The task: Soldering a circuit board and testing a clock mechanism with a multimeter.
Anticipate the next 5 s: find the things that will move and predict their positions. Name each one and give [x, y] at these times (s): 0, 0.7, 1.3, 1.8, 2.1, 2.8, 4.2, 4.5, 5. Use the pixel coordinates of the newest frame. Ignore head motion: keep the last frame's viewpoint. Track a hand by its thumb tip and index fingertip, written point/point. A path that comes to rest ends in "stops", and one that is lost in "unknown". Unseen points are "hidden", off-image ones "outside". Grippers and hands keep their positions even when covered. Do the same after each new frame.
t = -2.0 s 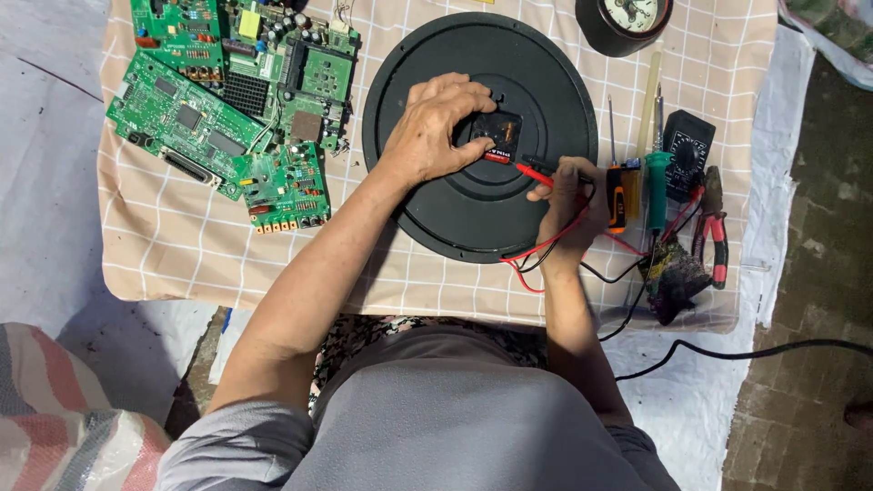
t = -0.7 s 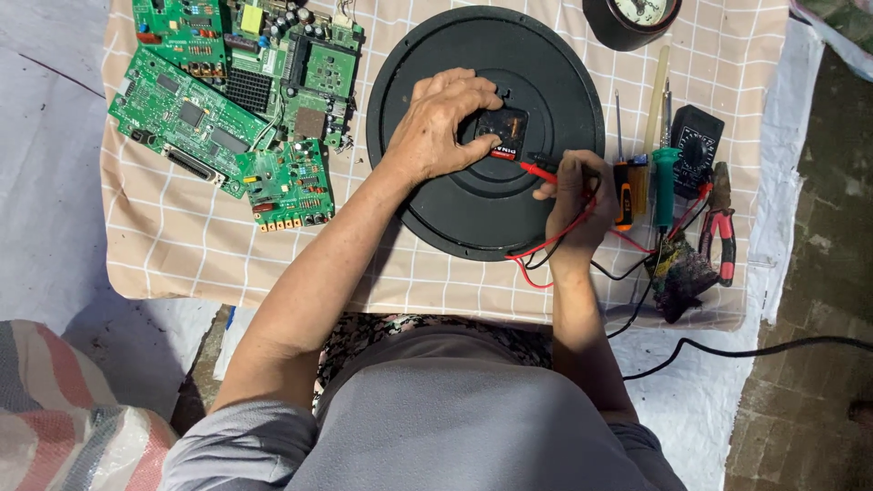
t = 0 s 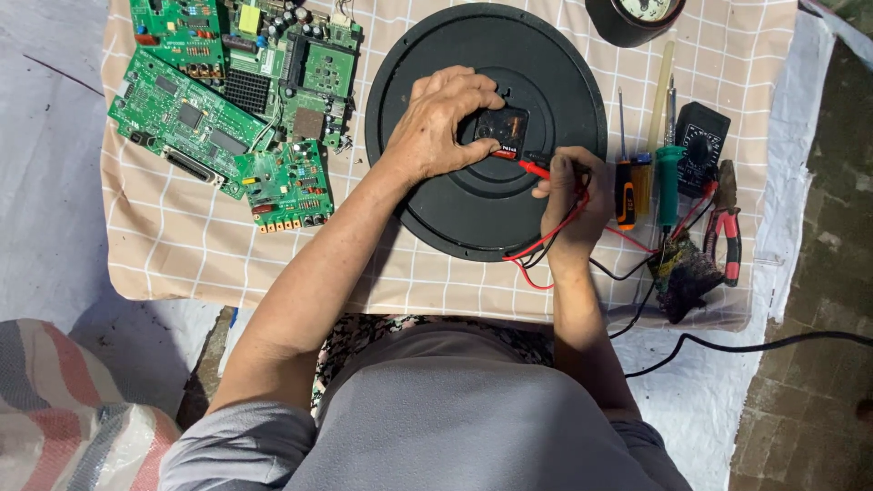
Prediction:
red and black multimeter probes: [544, 168] [542, 169] [548, 173] [523, 173] [517, 176] [516, 174] [550, 181] [543, 179] [546, 173]
left hand: [495, 148]/[499, 106] [493, 149]/[499, 106] [470, 112]/[494, 91] [475, 113]/[494, 96] [474, 116]/[493, 96] [472, 119]/[491, 98] [478, 122]/[491, 100] [491, 141]/[493, 102] [493, 147]/[495, 101]
right hand: [564, 160]/[560, 156] [563, 162]/[557, 157] [573, 172]/[569, 165] [531, 179]/[531, 170] [516, 180]/[519, 170] [512, 178]/[515, 168] [566, 184]/[566, 178] [554, 180]/[554, 174] [552, 172]/[548, 168]

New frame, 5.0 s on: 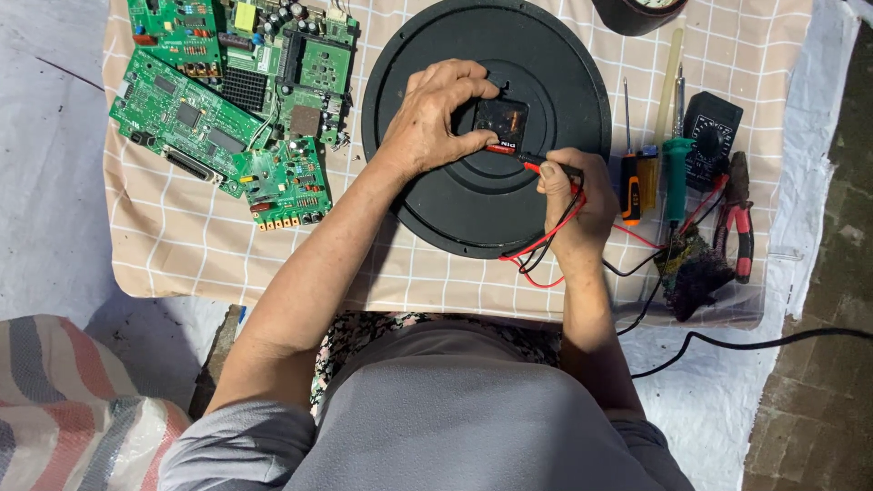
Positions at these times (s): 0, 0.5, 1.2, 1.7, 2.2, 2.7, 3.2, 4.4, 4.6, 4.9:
right hand: [552, 166]/[548, 161] [548, 162]/[546, 156] [564, 158]/[566, 152] [553, 157]/[552, 150] [552, 156]/[550, 151] [559, 159]/[559, 151] [548, 156]/[544, 154] [558, 148]/[554, 146] [558, 146]/[554, 144] [567, 149]/[565, 146]

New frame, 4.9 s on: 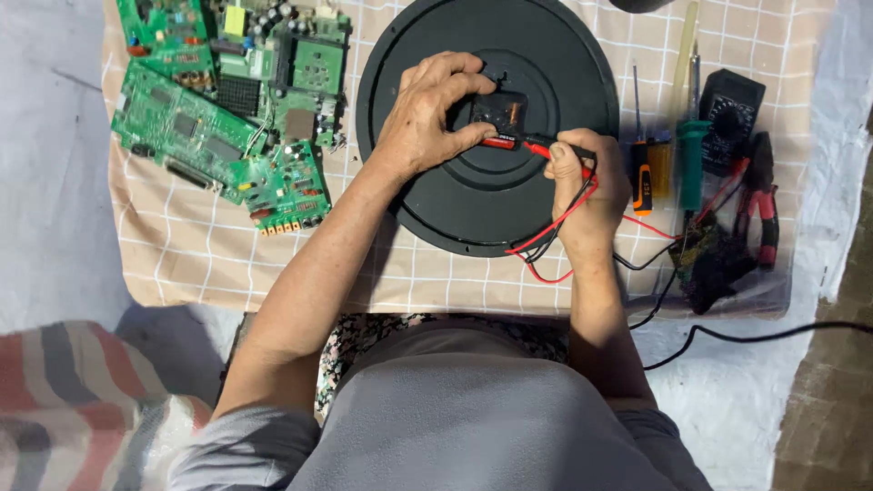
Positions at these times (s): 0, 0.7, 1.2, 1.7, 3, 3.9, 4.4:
red and black multimeter probes: [551, 147] [670, 221] [736, 223] [710, 109] [671, 125] stops
green-handled soldering iron: [692, 139] [692, 139] [692, 139] [692, 139] [692, 139] [703, 148] [640, 219]
left hand: [492, 134]/[489, 87] [486, 106]/[481, 88] [477, 265]/[477, 264] [435, 283]/[436, 281] [441, 279]/[434, 287] [446, 277]/[445, 274] [489, 295]/[496, 276]
right hand: [563, 145]/[562, 140] [686, 233]/[695, 224] [731, 226]/[743, 225] [700, 134]/[702, 118] [718, 122]/[722, 127] [695, 201]/[711, 186] [658, 297]/[681, 271]

